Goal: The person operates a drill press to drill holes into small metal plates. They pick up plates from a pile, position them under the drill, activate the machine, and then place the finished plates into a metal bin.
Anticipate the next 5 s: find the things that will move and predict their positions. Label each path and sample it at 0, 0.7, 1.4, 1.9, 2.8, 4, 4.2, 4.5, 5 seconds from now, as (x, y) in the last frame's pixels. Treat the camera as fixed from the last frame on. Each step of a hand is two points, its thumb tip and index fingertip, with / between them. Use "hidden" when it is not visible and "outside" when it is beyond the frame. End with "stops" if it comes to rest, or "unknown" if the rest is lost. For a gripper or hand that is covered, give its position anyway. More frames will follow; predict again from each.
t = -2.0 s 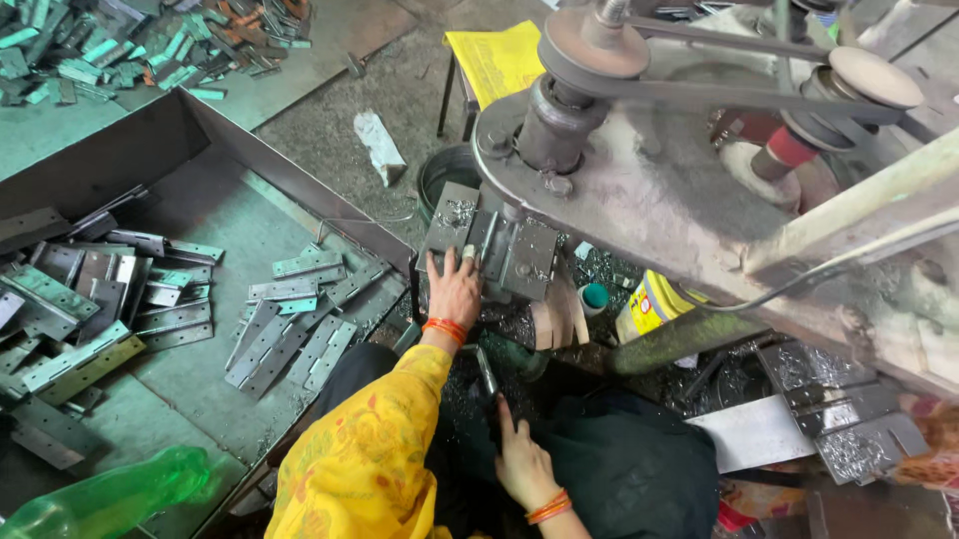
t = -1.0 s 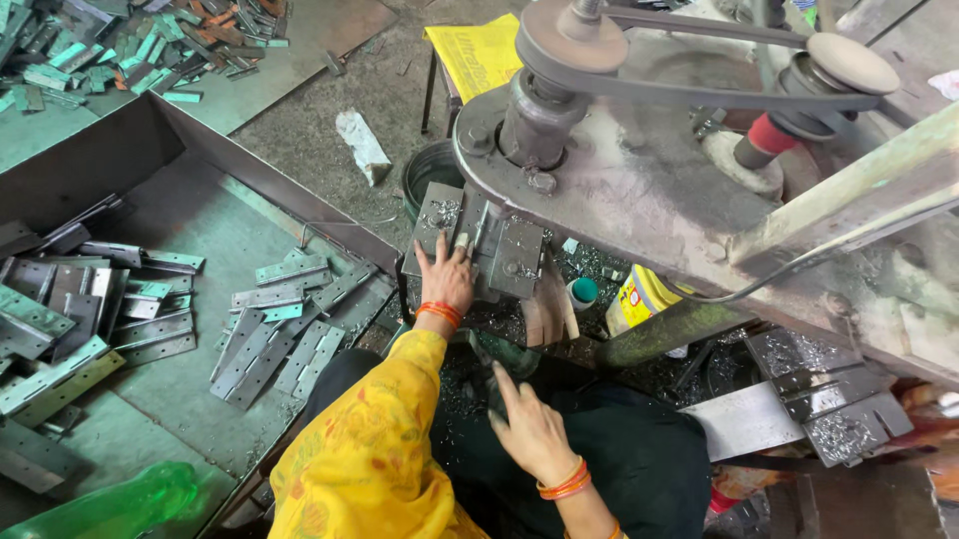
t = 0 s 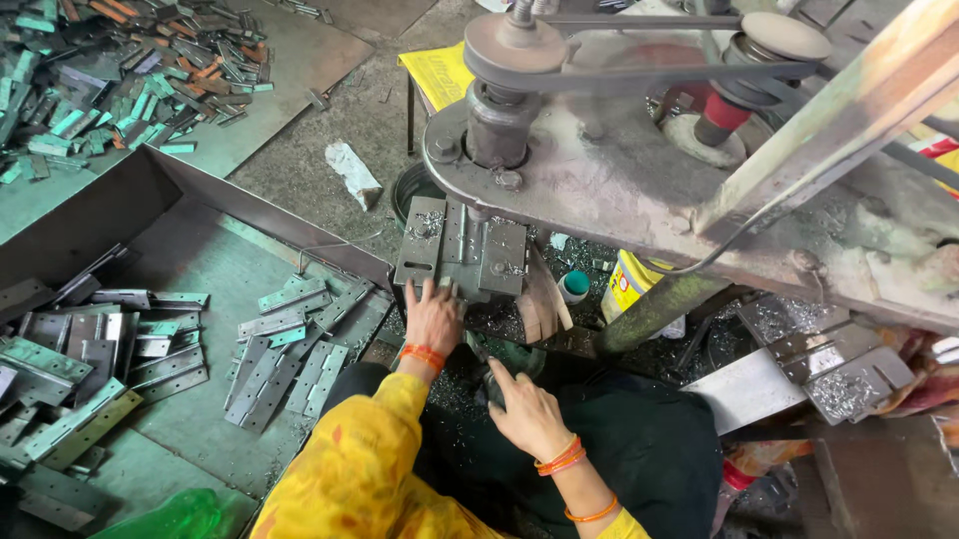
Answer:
metal crank lever with black grip: (479, 355) (483, 357) (481, 357) (477, 358) (473, 355) (479, 376) (476, 366) (470, 365) (468, 349)
steel hinge plate: (460, 247) (462, 258) (453, 282) (494, 292) (462, 269) (459, 248) (457, 249) (460, 240) (458, 236)
left hand: (458, 305)/(455, 291) (470, 299)/(452, 271) (458, 319)/(460, 300) (453, 301)/(455, 280) (461, 307)/(455, 289) (453, 280)/(451, 267) (455, 279)/(453, 270) (459, 269)/(456, 261) (454, 270)/(455, 258)
right hand: (493, 407)/(494, 356) (494, 407)/(497, 356) (495, 385)/(508, 353) (520, 305)/(526, 293) (473, 396)/(477, 356) (479, 427)/(476, 395) (483, 413)/(481, 381) (476, 406)/(477, 376) (478, 388)/(478, 363)

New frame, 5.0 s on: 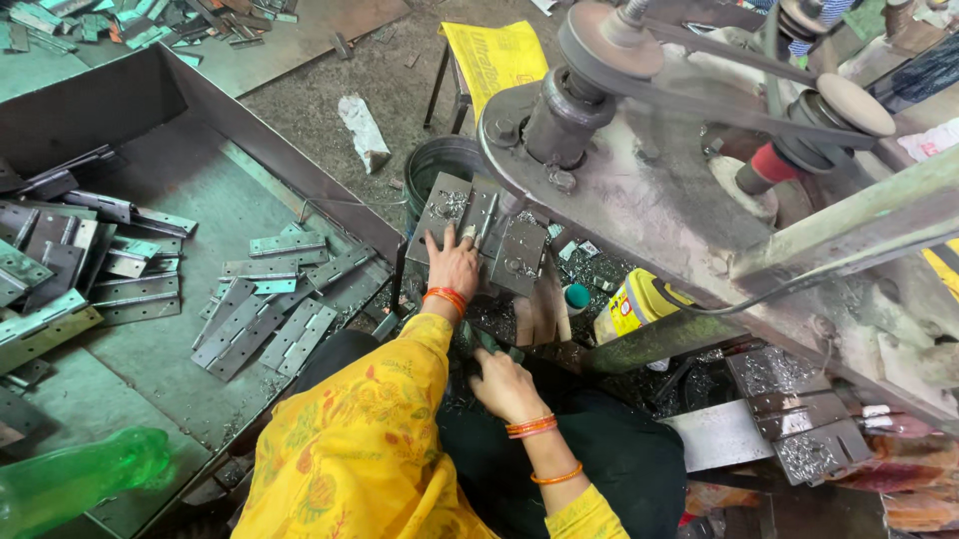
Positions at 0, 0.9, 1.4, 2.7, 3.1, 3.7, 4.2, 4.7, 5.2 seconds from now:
metal crank lever with black grip: (470, 341) (473, 360) (479, 357) (462, 344) (475, 331) (470, 362) (471, 336) (472, 335) (472, 367)
steel hinge plate: (298, 337) (298, 337) (298, 337) (334, 272) (474, 249) (479, 239) (476, 234) (481, 235) (485, 239)
left hand: (473, 259)/(474, 248) (480, 252)/(473, 247) (463, 266)/(460, 242) (338, 289)/(314, 268) (473, 306)/(473, 270) (476, 295)/(475, 257) (467, 265)/(470, 247) (470, 267)/(467, 261) (473, 271)/(470, 266)
right hand: (475, 382)/(479, 357) (471, 408)/(475, 378) (475, 406)/(481, 375) (456, 388)/(462, 366) (468, 374)/(475, 347) (461, 413)/(464, 379) (467, 381)/(475, 354) (469, 375)/(476, 352) (463, 420)/(465, 388)

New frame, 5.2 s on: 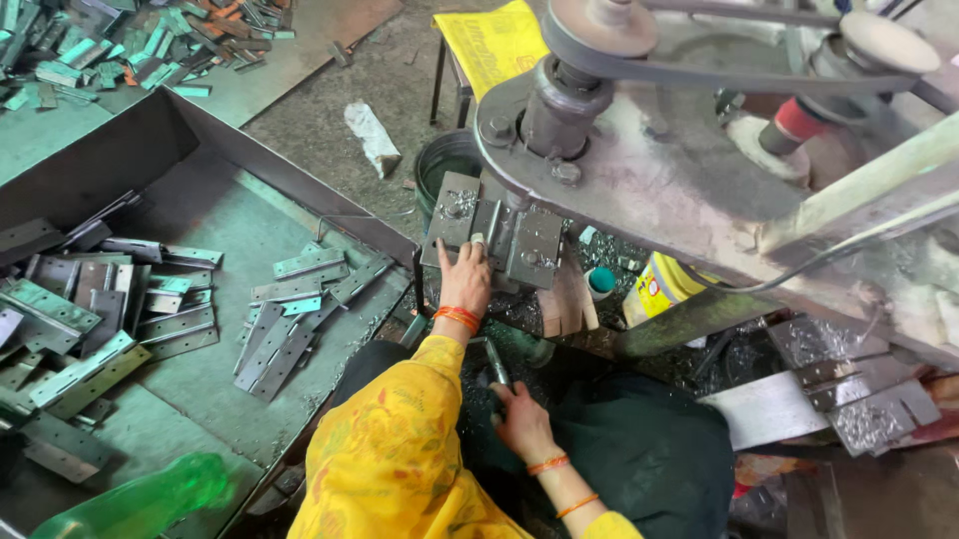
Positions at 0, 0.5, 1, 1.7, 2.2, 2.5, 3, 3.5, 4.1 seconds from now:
metal crank lever with black grip: (496, 364) (493, 343) (491, 339) (495, 352) (492, 337) (492, 342) (500, 345) (500, 345) (492, 341)
steel hinge plate: (491, 232) (491, 216) (491, 214) (495, 205) (480, 255) (482, 262) (502, 277) (496, 275) (487, 248)
left hand: (484, 266)/(481, 261) (485, 247)/(485, 240) (483, 254)/(477, 247) (484, 233)/(481, 220) (476, 302)/(469, 288) (471, 303)/(469, 287) (476, 273)/(481, 254) (471, 253)/(470, 222) (479, 291)/(479, 266)
right hand: (493, 417)/(492, 385) (497, 392)/(499, 363) (497, 389)/(498, 358) (495, 402)/(495, 372) (497, 372)/(496, 350) (497, 375)/(497, 351) (526, 313)/(539, 284) (526, 310)/(523, 279) (497, 393)/(500, 348)

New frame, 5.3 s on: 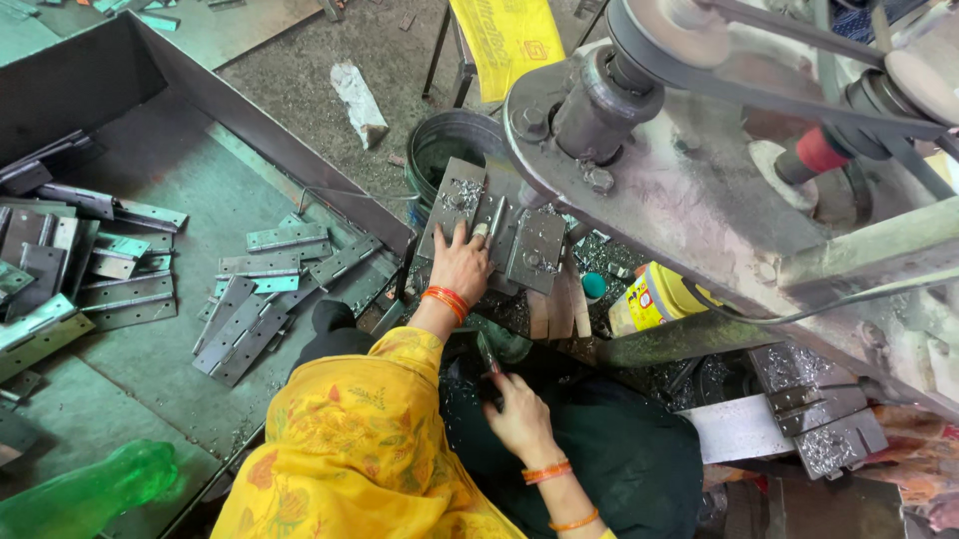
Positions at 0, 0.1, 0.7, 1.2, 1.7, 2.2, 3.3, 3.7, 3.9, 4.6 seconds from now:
metal crank lever with black grip: (489, 355) (490, 353) (486, 365) (488, 342) (488, 363) (486, 370) (479, 334) (481, 337) (482, 340) (490, 343)
steel hinge plate: (493, 229) (494, 222) (495, 226) (499, 213) (498, 217) (502, 202) hidden hidden hidden hidden
steel hinge plate: (243, 343) (243, 343) (243, 343) (243, 343) (243, 343) (243, 343) (278, 333) (284, 306) (439, 246) (498, 233)
left hand: (490, 263)/(485, 239) (490, 262)/(485, 239) (485, 261)/(485, 236) (490, 250)/(489, 241) (491, 264)/(484, 249) (495, 248)/(489, 231) (283, 348)/(242, 326) (284, 314)/(249, 291) (440, 287)/(430, 255) (487, 276)/(486, 268)
right hand: (485, 404)/(485, 372) (487, 403)/(487, 374) (480, 422)/(482, 387) (491, 395)/(496, 359) (485, 415)/(487, 378) (483, 424)/(484, 388) (495, 376)/(501, 348) (488, 382)/(493, 354) stops

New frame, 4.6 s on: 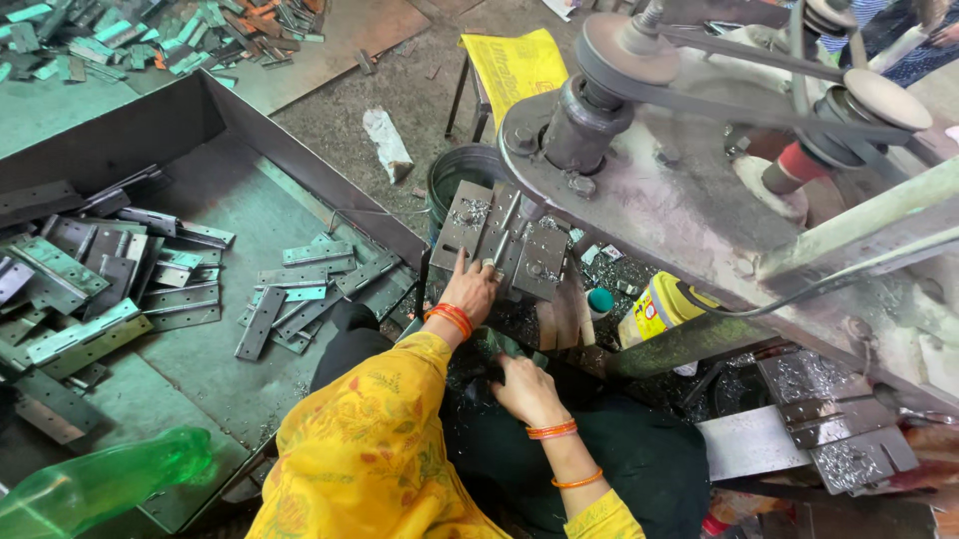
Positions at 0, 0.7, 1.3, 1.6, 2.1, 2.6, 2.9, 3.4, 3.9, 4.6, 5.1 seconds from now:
metal crank lever with black grip: (491, 344) (500, 361) (491, 340) (492, 340) (495, 371) (490, 348) (488, 376) (488, 350) (490, 370) (495, 349) (498, 349)
steel hinge plate: (501, 246) (498, 252) (494, 230) (496, 233) (496, 235) (499, 230) (502, 226) (500, 224) (506, 215) (493, 265) (491, 273)
left hand: (493, 287)/(493, 281) (488, 283)/(489, 266) (491, 261)/(486, 257) (493, 261)/(487, 258) (494, 260)/(491, 248) (495, 255)/(502, 241) (497, 256)/(501, 241) (497, 262)/(490, 248) (503, 250)/(495, 236) (486, 309)/(478, 306) (483, 290)/(489, 273)
right hand: (493, 385)/(498, 359) (496, 401)/(501, 370) (498, 378)/(499, 350) (499, 380)/(500, 354) (491, 420)/(491, 387) (497, 386)/(497, 360) (483, 426)/(486, 396) (491, 388)/(495, 359) (483, 419)/(484, 389) (490, 388)/(494, 364) (500, 367)/(515, 342)

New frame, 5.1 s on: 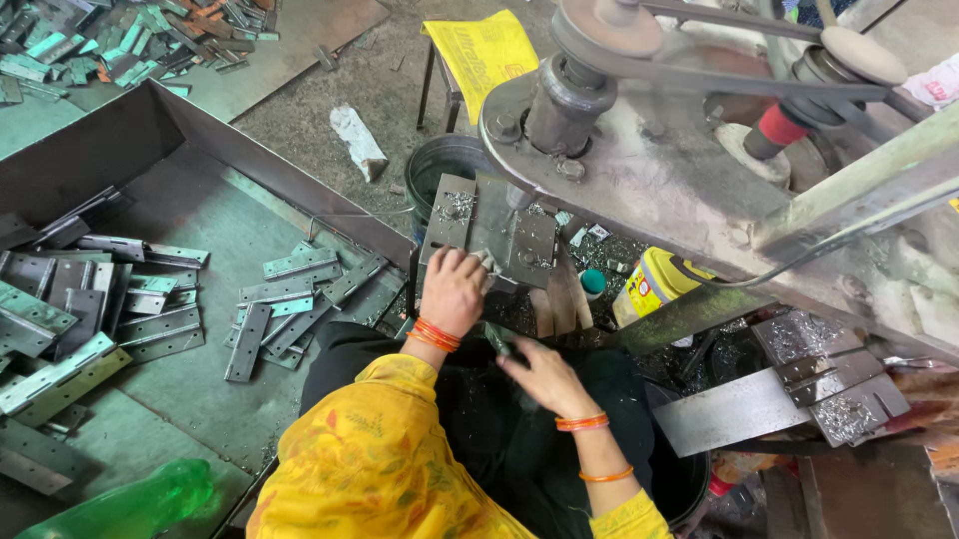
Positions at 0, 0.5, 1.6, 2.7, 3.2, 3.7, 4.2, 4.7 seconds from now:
metal crank lever with black grip: (498, 341) (499, 346) (489, 337) (486, 332) (487, 360) (488, 342) (487, 349) (487, 371)
steel hinge plate: (487, 266) (522, 259) (483, 241) (483, 219) (487, 218) (484, 205) stops
left hand: (477, 283)/(482, 265) (473, 257)/(470, 227) (478, 277)/(484, 260) (480, 249)/(478, 248) (482, 262)/(477, 255) (483, 248)/(474, 234) (488, 250)/(474, 236) (489, 260)/(478, 241)
right hand: (502, 359)/(514, 332) (539, 292)/(546, 270) (493, 381)/(494, 353) (492, 376)/(497, 345) (487, 415)/(484, 384) (492, 389)/(495, 357) (493, 394)/(492, 364) (488, 418)/(485, 388)

